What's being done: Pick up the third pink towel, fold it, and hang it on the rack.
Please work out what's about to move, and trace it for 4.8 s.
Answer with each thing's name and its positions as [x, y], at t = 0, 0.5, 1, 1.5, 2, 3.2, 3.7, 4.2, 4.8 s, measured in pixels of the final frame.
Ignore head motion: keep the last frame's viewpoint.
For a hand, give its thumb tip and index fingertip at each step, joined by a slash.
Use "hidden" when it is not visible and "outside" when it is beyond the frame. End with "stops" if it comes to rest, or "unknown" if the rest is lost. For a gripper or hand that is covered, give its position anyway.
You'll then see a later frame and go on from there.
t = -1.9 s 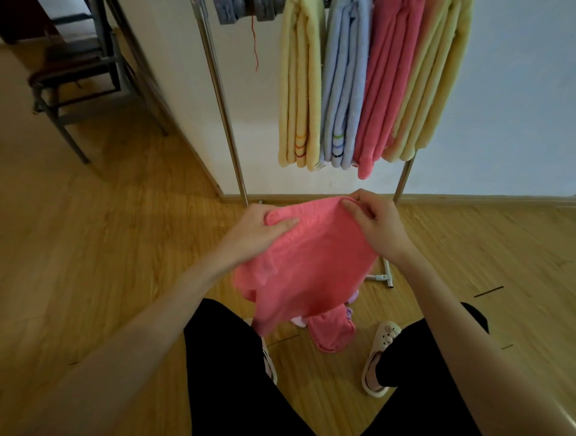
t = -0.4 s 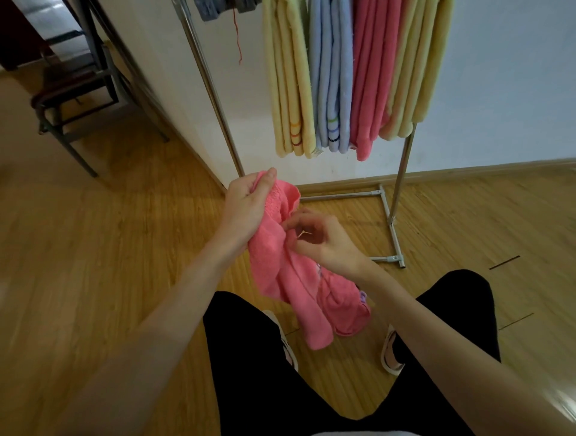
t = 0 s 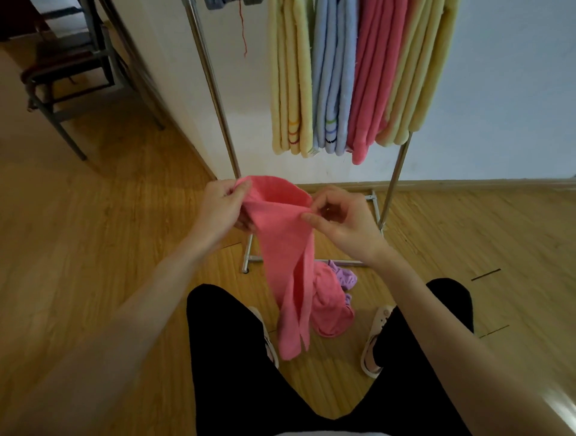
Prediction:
pink towel: [288, 252] [302, 246] [304, 227] [313, 255] [331, 266] [330, 230] [317, 225] [320, 230] [300, 240]
left hand: [249, 181]/[257, 201] [247, 196]/[251, 193] [259, 158]/[272, 168] [283, 231]/[304, 238] [336, 236]/[325, 229] [348, 156]/[344, 148] [312, 250]/[304, 225] [305, 233]/[301, 242] [315, 214]/[320, 216]
right hand: [302, 218]/[309, 221] [346, 196]/[347, 195] [374, 160]/[370, 159] [355, 173]/[340, 169] [359, 178]/[350, 176] [359, 153]/[346, 139] [329, 137]/[321, 130] [400, 166]/[402, 149] [333, 223]/[311, 208]

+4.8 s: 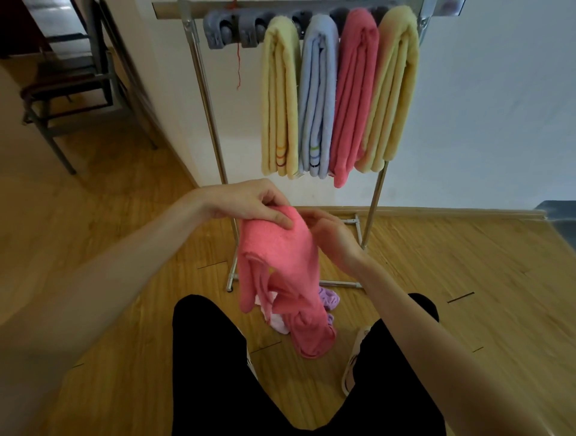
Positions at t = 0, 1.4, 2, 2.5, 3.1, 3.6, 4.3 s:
pink towel: [281, 247] [239, 40] [248, 14] [259, 49] [254, 99] [236, 95] [255, 154]
left hand: [295, 224]/[299, 227] [195, 40]/[207, 16] [213, 32]/outside [233, 71]/[237, 26] [247, 114]/[228, 91] [217, 139]/[215, 135] [262, 233]/[263, 224]
right hand: [311, 235]/[292, 221] [271, 45]/[255, 42] [256, 64]/[250, 27] [261, 86]/[260, 47] [260, 120]/[264, 113] [257, 137]/[260, 121] [300, 232]/[298, 220]

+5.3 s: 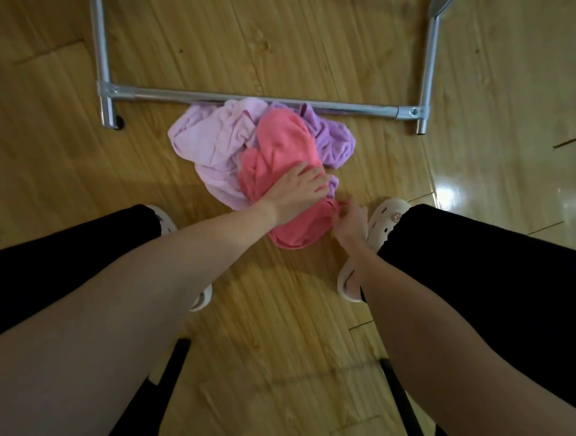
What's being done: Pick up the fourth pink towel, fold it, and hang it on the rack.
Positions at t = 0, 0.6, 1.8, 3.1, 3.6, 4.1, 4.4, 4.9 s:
pink towel: [286, 175] [298, 194] hidden hidden hidden hidden hidden hidden
left hand: [305, 199]/[308, 201] [266, 199]/[278, 200] unknown
right hand: [332, 210]/[338, 206] [359, 197]/[352, 195] unknown

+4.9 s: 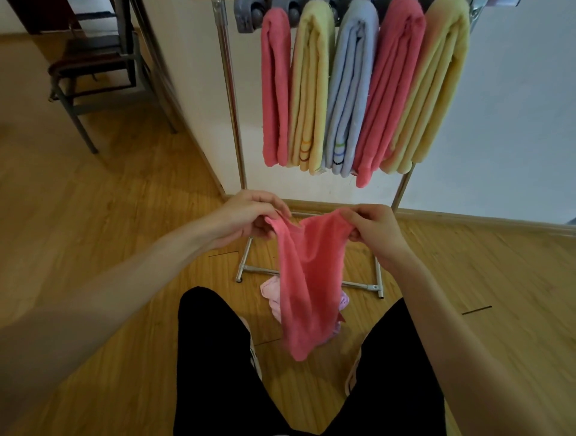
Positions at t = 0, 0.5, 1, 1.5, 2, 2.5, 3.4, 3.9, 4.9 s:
pink towel: [311, 274] [307, 282] [296, 281] [311, 281] [342, 260] [339, 255] [328, 279] [314, 277] [322, 257]
left hand: [276, 217]/[289, 220] [300, 248]/[313, 237] [311, 224]/[318, 223] [320, 219]/[327, 214] [298, 235]/[297, 228] [306, 209]/[304, 208] [303, 264]/[302, 264] [336, 226]/[328, 232] [354, 172]/[346, 165]
right hand: [343, 212]/[343, 223] [327, 218]/[317, 222] [319, 227]/[308, 215] [328, 217]/[316, 205] [386, 192]/[372, 196] [406, 187]/[397, 182] [346, 193]/[333, 194] [343, 194]/[333, 190] [340, 197]/[344, 174]

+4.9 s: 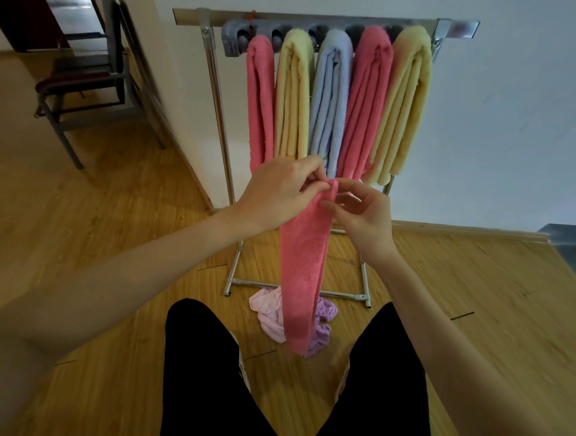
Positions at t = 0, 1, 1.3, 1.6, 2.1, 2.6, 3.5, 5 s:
pink towel: [304, 261] [316, 247] [278, 251] [276, 252] [285, 241] [278, 179] [265, 9] [284, 100]
left hand: [331, 181]/[324, 175] [294, 259]/[294, 259] [293, 227]/[291, 234] [293, 228]/[295, 237] [287, 223]/[286, 230] [240, 158]/[252, 169] [224, 28]/outside [259, 126]/[261, 130]
right hand: [320, 205]/[323, 183] [376, 201]/[383, 193] [344, 269]/[346, 255] [324, 257]/[313, 249] [303, 226]/[310, 233] [311, 166]/[313, 145] [273, 30]/[278, 15] [285, 118]/[290, 103]

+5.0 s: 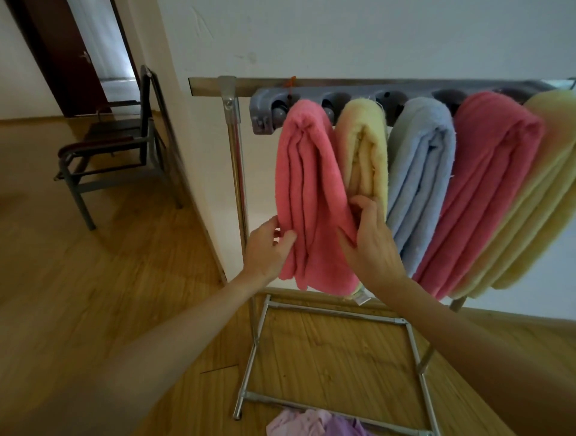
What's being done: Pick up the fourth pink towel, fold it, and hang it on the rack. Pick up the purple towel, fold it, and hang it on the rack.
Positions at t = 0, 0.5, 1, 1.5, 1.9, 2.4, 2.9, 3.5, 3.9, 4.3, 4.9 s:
pink towel: [331, 184] [322, 201] [305, 223] [408, 430] stops
purple towel: [347, 427] [347, 427] [347, 427] [347, 427] [347, 427] [347, 427] outside outside outside outside outside
left hand: [299, 229]/[299, 229] [263, 226]/[258, 219] [256, 232]/[251, 224] [292, 324]/[286, 300] [317, 422]/[312, 403] outside outside outside outside outside outside
right hand: [341, 220]/[349, 198] [333, 238]/[334, 230] [316, 251]/[312, 229] [343, 330]/[339, 306] outside/[374, 427] outside outside outside outside outside outside

